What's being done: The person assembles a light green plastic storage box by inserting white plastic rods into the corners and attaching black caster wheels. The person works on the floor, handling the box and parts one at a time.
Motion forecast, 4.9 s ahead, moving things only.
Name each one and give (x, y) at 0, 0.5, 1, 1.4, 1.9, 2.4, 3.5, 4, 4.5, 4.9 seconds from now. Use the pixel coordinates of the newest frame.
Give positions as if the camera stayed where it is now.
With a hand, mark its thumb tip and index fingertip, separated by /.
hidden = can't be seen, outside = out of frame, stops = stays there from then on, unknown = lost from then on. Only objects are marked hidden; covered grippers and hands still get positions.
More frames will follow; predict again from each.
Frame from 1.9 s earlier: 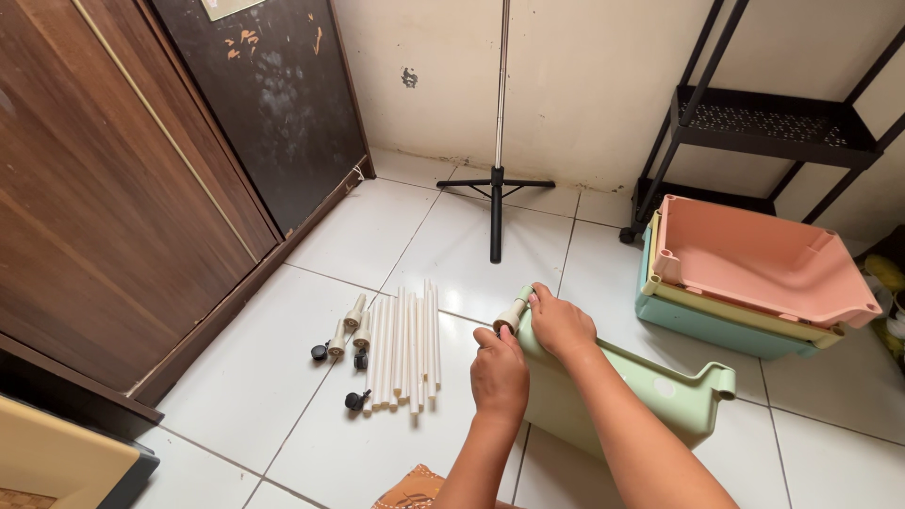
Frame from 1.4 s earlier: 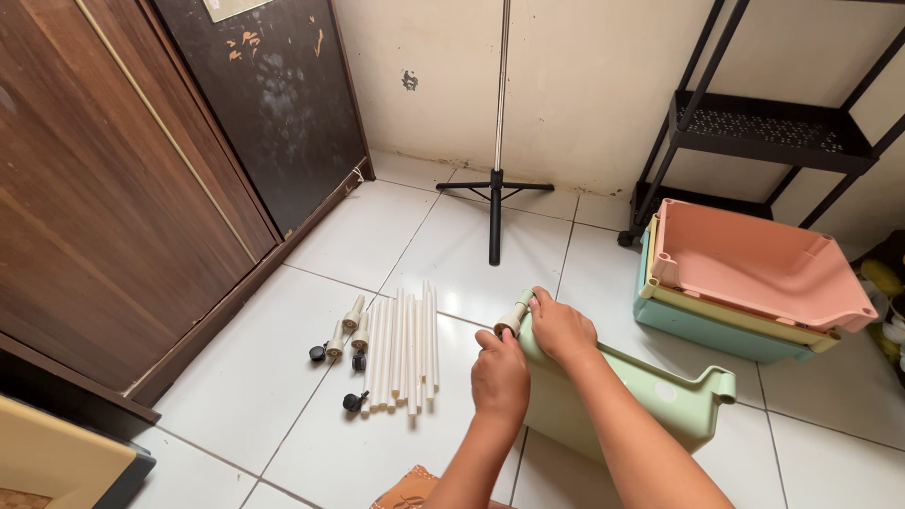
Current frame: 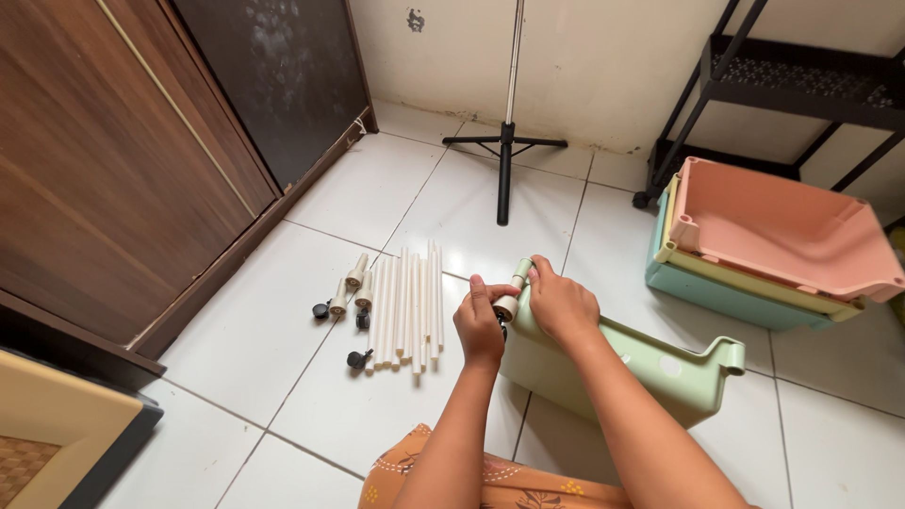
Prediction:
light green plastic storage box: (618, 359) (618, 360) (617, 358) (617, 359) (593, 358) (588, 359) (579, 318) (586, 296) (578, 302) (570, 302)
white plastic leg connector: (508, 303) (509, 305) (510, 301) (511, 300) (493, 301) (487, 306) (462, 317) (482, 325) (478, 334) (480, 332)
black caster wheel: (502, 327) (506, 333) (506, 320) (507, 317) hidden hidden (449, 337) (481, 346) (477, 352) (474, 356)
left hand: (472, 278)/(515, 294) (470, 281)/(514, 295) (470, 287)/(512, 289) (470, 286)/(510, 296) (460, 281)/(471, 293) (485, 299)/(479, 296) (454, 319)/(451, 319) (475, 335)/(468, 320) (474, 336)/(475, 326) (394, 332)/(393, 329)
right hand: (534, 273)/(535, 263) (534, 277)/(534, 268) (537, 270)/(535, 263) (533, 275)/(534, 260) (575, 339)/(607, 269) (636, 416)/(641, 348) (597, 365)/(584, 275) (538, 337)/(507, 238) (526, 319)/(499, 223) (522, 311)/(515, 205)

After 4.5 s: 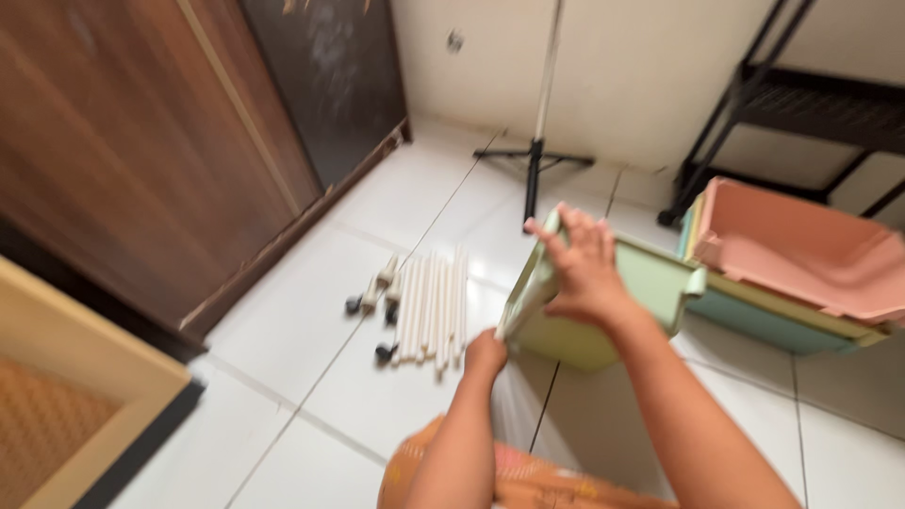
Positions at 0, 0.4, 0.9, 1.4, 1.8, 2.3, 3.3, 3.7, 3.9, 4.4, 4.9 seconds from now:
light green plastic storage box: (597, 300) (590, 300) (591, 287) (596, 284) (601, 292) (616, 337) stops
white plastic leg connector: (387, 271) (387, 271) (387, 271) (383, 269) (407, 234) (540, 263) (552, 258) stops
left hand: (496, 338)/(497, 330) (421, 329)/(420, 326) (405, 290)/(400, 272) (390, 285)/(393, 284) (420, 253)/(412, 244) (545, 267)/(538, 251) (555, 261)/(548, 254) stops
right hand: (548, 314)/(528, 224) (545, 308)/(543, 210) (552, 304)/(546, 201) (553, 299)/(552, 197) (555, 302)/(551, 204) (553, 282)/(563, 229) (569, 252)/(564, 237) stops

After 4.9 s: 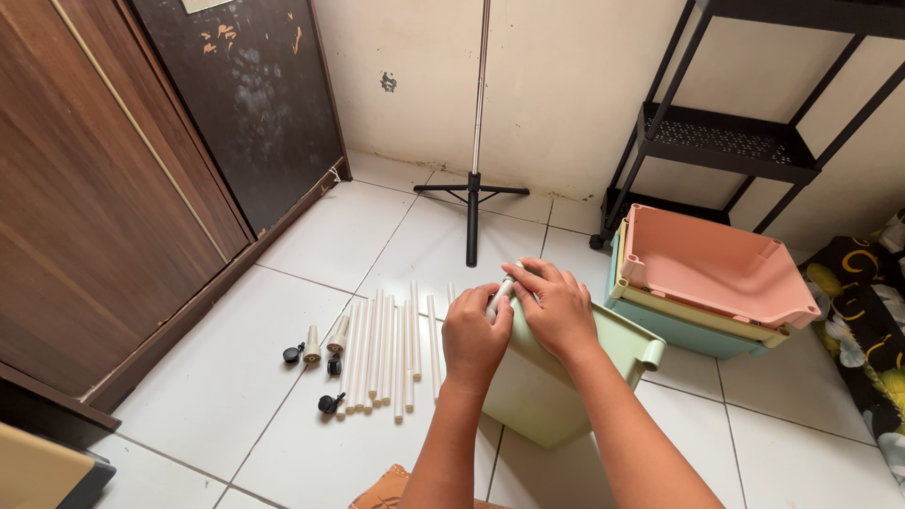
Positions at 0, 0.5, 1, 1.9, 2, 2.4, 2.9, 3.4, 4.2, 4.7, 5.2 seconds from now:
white plastic leg connector: (459, 389) (459, 389) (459, 389) (459, 389) (459, 389) (459, 389) (459, 389) (459, 389) (459, 389) (466, 409) (464, 411)
black caster wheel: (452, 413) (452, 413) (452, 413) (452, 413) (452, 413) (452, 413) (452, 413) (452, 413) (452, 413) (463, 430) (461, 432)
white plastic leg connector: (499, 296) (499, 295) (500, 295) (507, 289) (510, 293) (511, 293) hidden hidden (504, 333) stops
left hand: (503, 300)/(496, 289) (501, 297)/(494, 289) (504, 296)/(497, 287) (512, 295)/(491, 299) (513, 293)/(489, 299) (497, 282)/(492, 301) (514, 263)/(508, 262) (510, 253)/(521, 267) (448, 305)/(463, 317) (468, 437)/(451, 422) (468, 431)/(453, 422)
right hand: (517, 288)/(506, 269) (520, 289)/(505, 270) (518, 288)/(505, 269) (530, 282)/(535, 263) (531, 285)/(533, 270) (529, 288)/(530, 272) (514, 307)/(523, 267) (488, 339)/(528, 269) (494, 337)/(526, 269) (498, 344)/(525, 271) (520, 349)/(541, 272)

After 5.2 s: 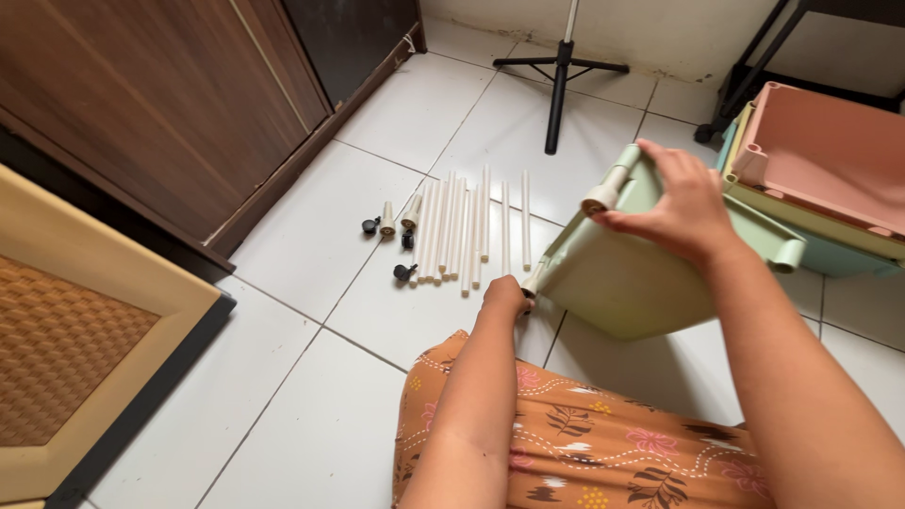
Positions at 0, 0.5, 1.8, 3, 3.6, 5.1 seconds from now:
light green plastic storage box: (651, 257) (662, 252) (673, 261) (674, 266) (665, 260) (642, 247)
white plastic leg connector: (532, 286) (680, 320) stops
black caster wheel: (526, 304) (671, 334) stops
white plastic leg connector: (602, 197) (602, 197) (602, 197) (602, 197) (602, 197) (578, 191)
black caster wheel: (403, 271) (403, 271) (582, 239) (582, 226) (581, 222) (559, 219)
left hand: (530, 308)/(516, 299) (451, 255)/(451, 255) (587, 247)/(581, 227) (561, 217)/(583, 244) (583, 229)/(572, 215) (585, 208)/(574, 185)
right hand: (605, 225)/(643, 143) (604, 227)/(642, 147) (597, 221)/(641, 143) (601, 199)/(642, 148) (598, 204)/(638, 149) (677, 169)/(698, 140)

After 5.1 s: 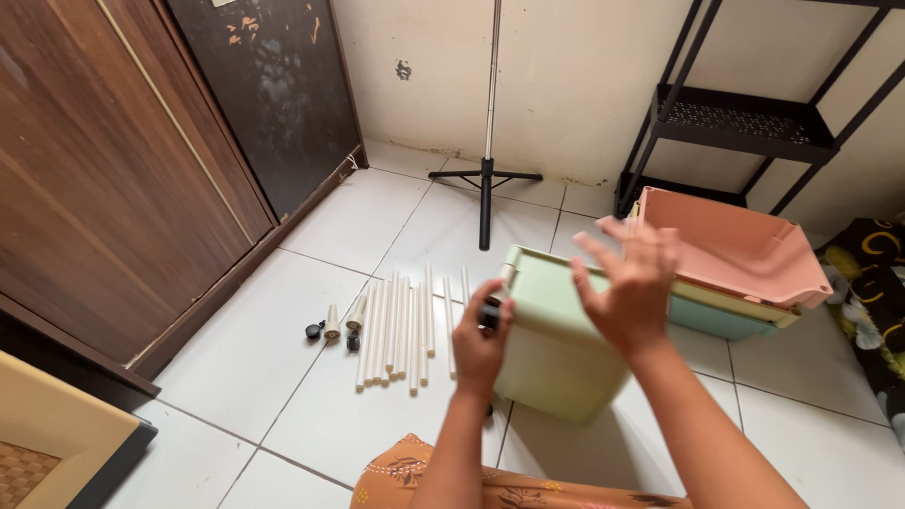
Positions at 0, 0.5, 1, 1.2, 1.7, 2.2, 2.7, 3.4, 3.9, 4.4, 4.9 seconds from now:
light green plastic storage box: (563, 334) (588, 308) (601, 332) (596, 335) (599, 336) (598, 356) (601, 364) (599, 362) (600, 361) (592, 365) (591, 364)
white plastic leg connector: (501, 290) (456, 300) (482, 351) stops
black caster wheel: (489, 315) (438, 323) (481, 382) stops
white plastic leg connector: (356, 314) (356, 314) (356, 314) (356, 314) (363, 297) (410, 265) (505, 309) (510, 316) (515, 303) hidden hidden
left hand: (510, 303)/(500, 284) (455, 305)/(449, 293) (450, 331)/(446, 323) (403, 335)/(407, 330) (369, 328)/(361, 316) (414, 293)/(407, 271) (505, 326)/(499, 308) (512, 324)/(505, 308) (516, 315)/(503, 302) (541, 285)/(530, 272) (540, 275)/(538, 283)
right hand: (576, 267)/(588, 243) (609, 260)/(616, 272) (566, 271)/(578, 277) (557, 276)/(570, 281) (564, 281)/(577, 287) (572, 292)/(576, 293) (575, 297)/(577, 299) stops

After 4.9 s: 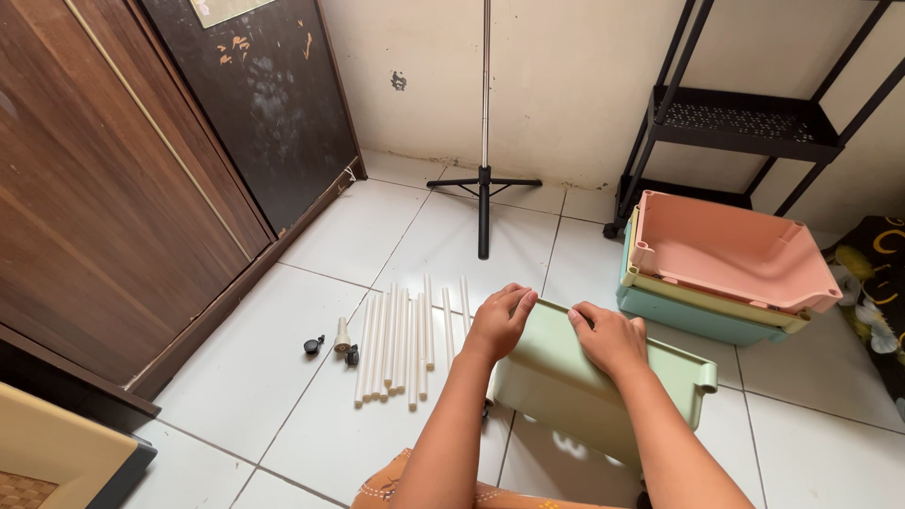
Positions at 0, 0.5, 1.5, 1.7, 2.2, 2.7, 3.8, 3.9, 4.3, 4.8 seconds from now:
light green plastic storage box: (594, 378) (595, 377) (576, 357) (576, 357) (576, 357) (605, 375) (613, 371) stops
black caster wheel: (311, 346) (311, 346) (311, 346) (317, 345) (333, 340) (459, 342) (492, 354) stops
left hand: (534, 290)/(534, 297) (525, 304)/(530, 292) (347, 359)/(342, 342) (325, 364)/(320, 337) (340, 349)/(330, 338) (466, 344)/(461, 331) (496, 355)/(494, 344) stops
right hand: (573, 314)/(574, 317) (575, 314)/(576, 319) (374, 373)/(358, 338) (370, 371)/(359, 337) (373, 367)/(365, 328) (500, 333)/(499, 300) (509, 354)/(510, 317) stops

